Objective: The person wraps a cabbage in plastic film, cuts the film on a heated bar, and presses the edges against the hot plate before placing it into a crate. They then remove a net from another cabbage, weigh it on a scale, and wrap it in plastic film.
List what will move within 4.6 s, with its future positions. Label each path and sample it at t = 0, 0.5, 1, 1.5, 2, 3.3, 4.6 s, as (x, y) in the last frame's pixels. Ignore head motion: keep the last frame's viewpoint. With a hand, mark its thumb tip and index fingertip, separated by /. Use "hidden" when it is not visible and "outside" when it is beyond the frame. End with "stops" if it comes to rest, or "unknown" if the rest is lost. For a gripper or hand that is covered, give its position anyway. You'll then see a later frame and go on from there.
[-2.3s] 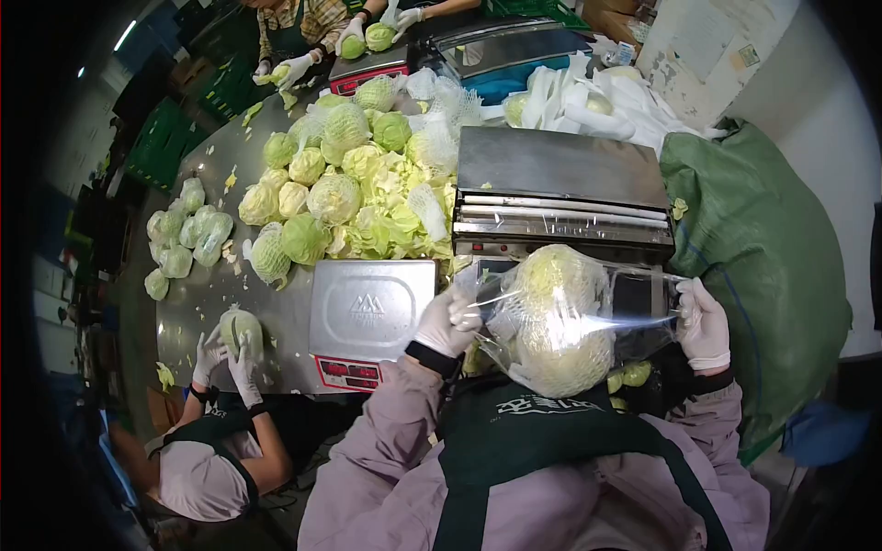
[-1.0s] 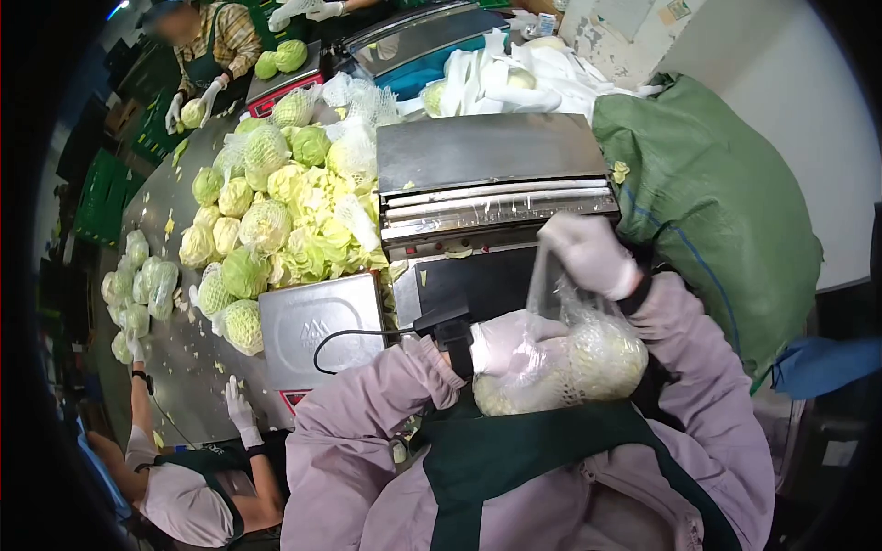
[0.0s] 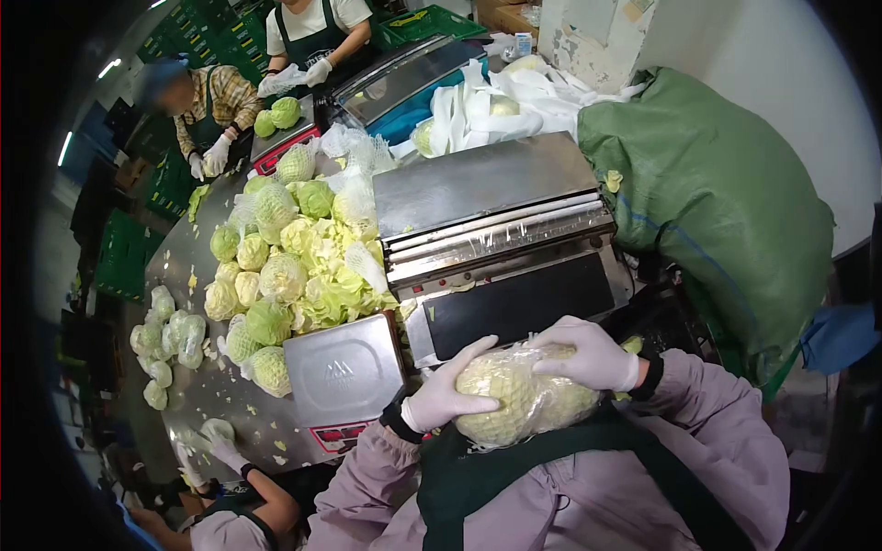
film-wrapped cabbage bundle: (524, 394) (538, 389) (522, 331) (485, 178) (483, 178) (513, 263) (609, 319)
left hand: (499, 408)/(497, 341) (511, 421)/(516, 347) (481, 341)/(466, 315) (450, 167)/(431, 167) (432, 243)/(445, 237) (486, 270)/(459, 245) (632, 311)/(615, 271)
right hand: (540, 372)/(533, 346) (579, 384)/(563, 369) (573, 296)/(554, 281) (519, 153)/(515, 154) (573, 212)/(567, 210) (555, 255)/(553, 223) (647, 349)/(618, 323)

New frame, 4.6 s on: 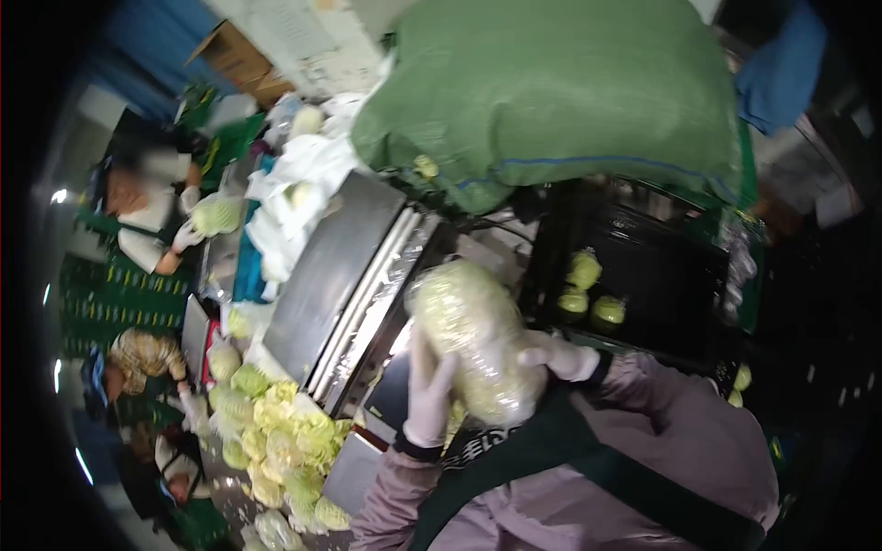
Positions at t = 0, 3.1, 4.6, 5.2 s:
round pale green cabbage: (331, 512) (331, 512) (371, 502) (381, 500)
white foam net sleeve: (334, 513) (334, 513) (372, 501) (381, 500)
left hand: (456, 355)/(429, 312) outside (342, 536)/(345, 511) (370, 533)/(360, 527)
right hand: (520, 360)/(485, 341) (203, 272)/(190, 267) (360, 514)/(344, 497) (382, 499)/(371, 491)

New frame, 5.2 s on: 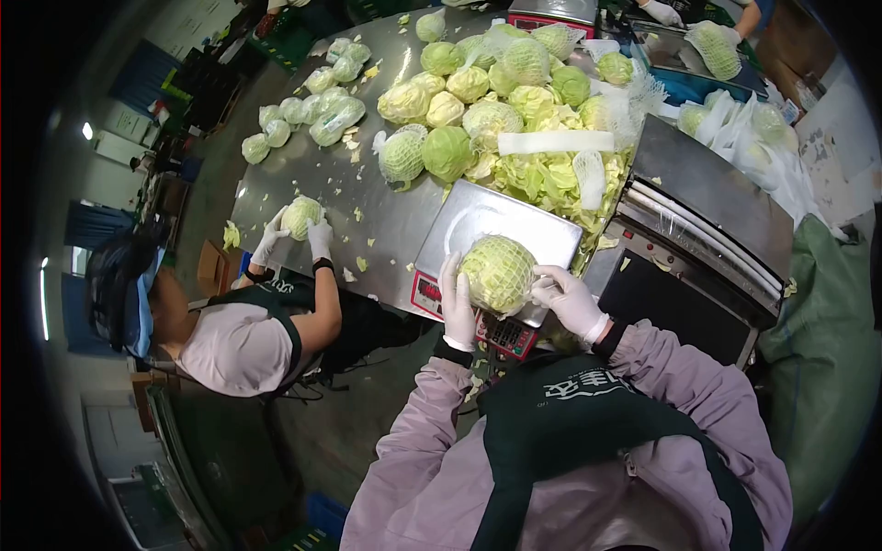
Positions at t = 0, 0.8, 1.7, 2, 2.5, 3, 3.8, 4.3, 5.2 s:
round pale green cabbage: (496, 274) (479, 277) (542, 276) (629, 276) (707, 291) (760, 229) (744, 192) stops
white foam net sleeve: (496, 274) (479, 277) (545, 277) (630, 273) (708, 286) (758, 229) (741, 195) stops
left hand: (460, 275)/(457, 256) (360, 329)/(368, 309) (549, 314)/(503, 256) (611, 281)/(596, 248) (682, 269)/(679, 265) (757, 245)/(750, 192) (679, 207)/(696, 191) (680, 227)/(685, 227) (704, 193)/(703, 183)
right hand: (534, 294)/(532, 273) (544, 298)/(541, 280) (571, 283)/(576, 247) (660, 286)/(664, 251) (737, 294)/(734, 269) (777, 237)/(773, 222) (778, 271)/(773, 255) (763, 280)/(759, 276) (761, 207)/(756, 201)

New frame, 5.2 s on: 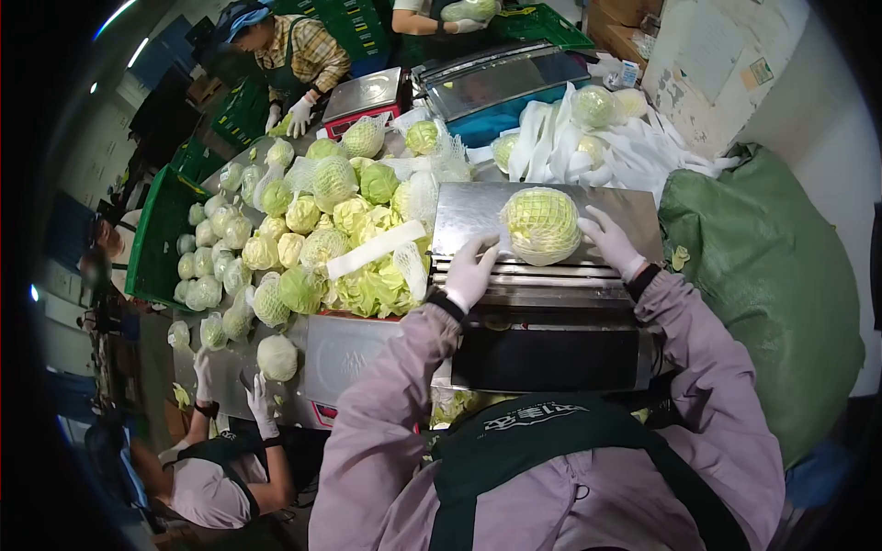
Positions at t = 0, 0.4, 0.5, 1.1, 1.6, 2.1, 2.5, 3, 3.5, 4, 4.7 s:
round pale green cabbage: (542, 225) (483, 248) (458, 279) (364, 388) (354, 399) (348, 403) (333, 377) (351, 378) (356, 403) (367, 466) (397, 461)
white foam net sleeve: (542, 230) (490, 250) (463, 278) (367, 385) (359, 395) (363, 382) (306, 252) (398, 282) stops
left hand: (497, 249)/(497, 236) (446, 269)/(475, 247) (412, 305)/(447, 274) (343, 401)/(345, 389) (323, 448)/(323, 435) (353, 418)/(355, 411) (371, 408)/(335, 390) (379, 399)/(324, 376) (336, 437)/(314, 397) (341, 470)/(370, 420) (361, 450)/(402, 416)
right hand: (581, 220)/(581, 211) (533, 244)/(530, 210) (495, 257)/(491, 228) (373, 365)/(375, 361) (374, 380)/(371, 356) (335, 396)/(332, 389) (330, 284)/(326, 267) (372, 370)/(357, 335) (363, 403)/(355, 363) (387, 466)/(361, 449) (426, 458)/(419, 449)

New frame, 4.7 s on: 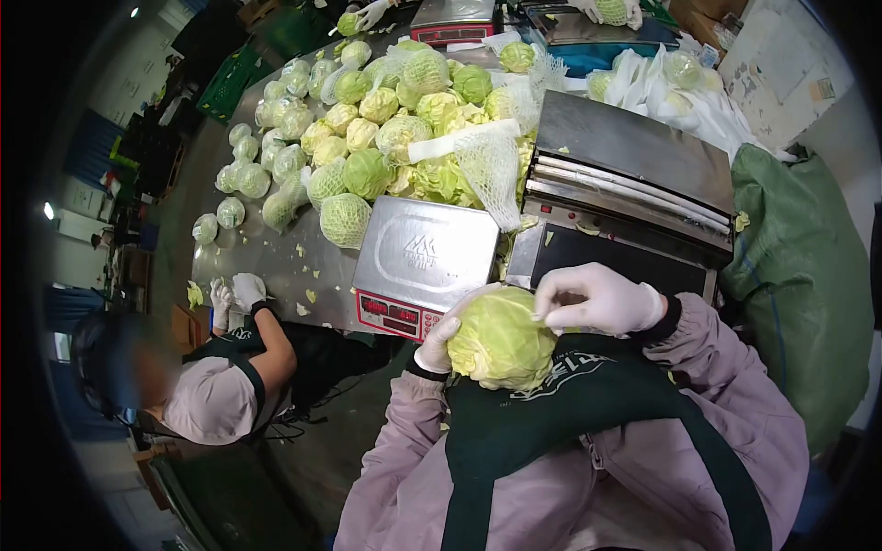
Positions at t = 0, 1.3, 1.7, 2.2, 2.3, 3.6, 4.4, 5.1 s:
round pale green cabbage: (502, 337) (517, 323) (520, 322) (528, 323) (530, 321) (566, 315) (544, 320) (548, 311)
left hand: (456, 322)/(499, 294) (468, 289)/(507, 292) (486, 283)/(519, 289) (503, 269)/(534, 281) (505, 269)/(536, 282) (541, 265)/(559, 263) (518, 272)/(545, 274) (526, 265)/(548, 267)
right hand: (552, 325)/(543, 315) (533, 273)/(533, 267) (561, 264)/(534, 247) (553, 340)/(535, 336) (561, 345)/(535, 337) (569, 273)/(567, 260) (588, 317)/(566, 281) (580, 275)/(564, 259)

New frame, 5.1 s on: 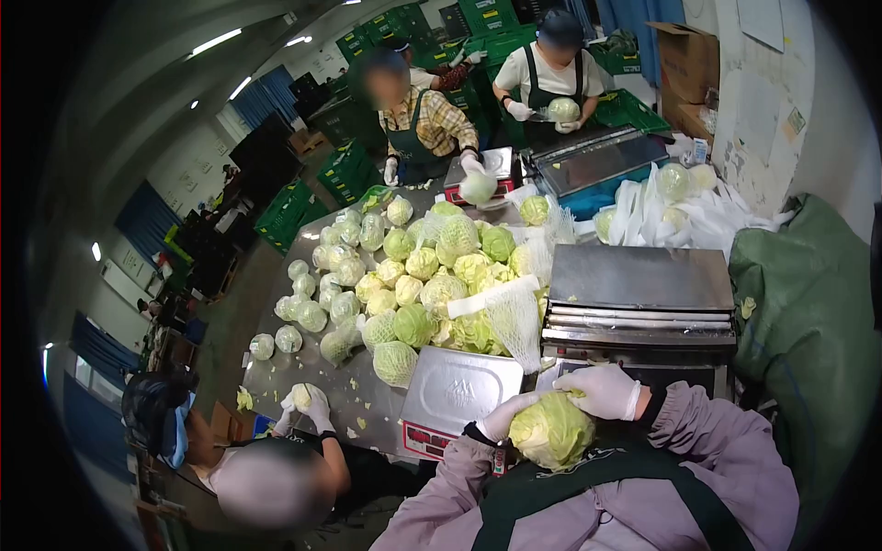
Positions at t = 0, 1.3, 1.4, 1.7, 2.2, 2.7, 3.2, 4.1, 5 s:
round pale green cabbage: (551, 430) (551, 419) (567, 416) (574, 429) (577, 433) (574, 421) stops
left hand: (535, 398)/(555, 397) (517, 407)/(529, 396) (537, 416)/(539, 399) (548, 411)/(538, 413) (553, 411)/(535, 422) (550, 422)/(537, 421) (547, 415)/(545, 403) (579, 420)/(567, 376) (557, 423)/(556, 402)
right hand: (571, 400)/(558, 390) (561, 379)/(540, 393) (571, 374)/(549, 391) (570, 384)/(548, 398) (566, 392)/(553, 398) (568, 383)/(549, 394) (568, 377)/(548, 389) (571, 373)/(549, 382) (574, 368)/(550, 389)

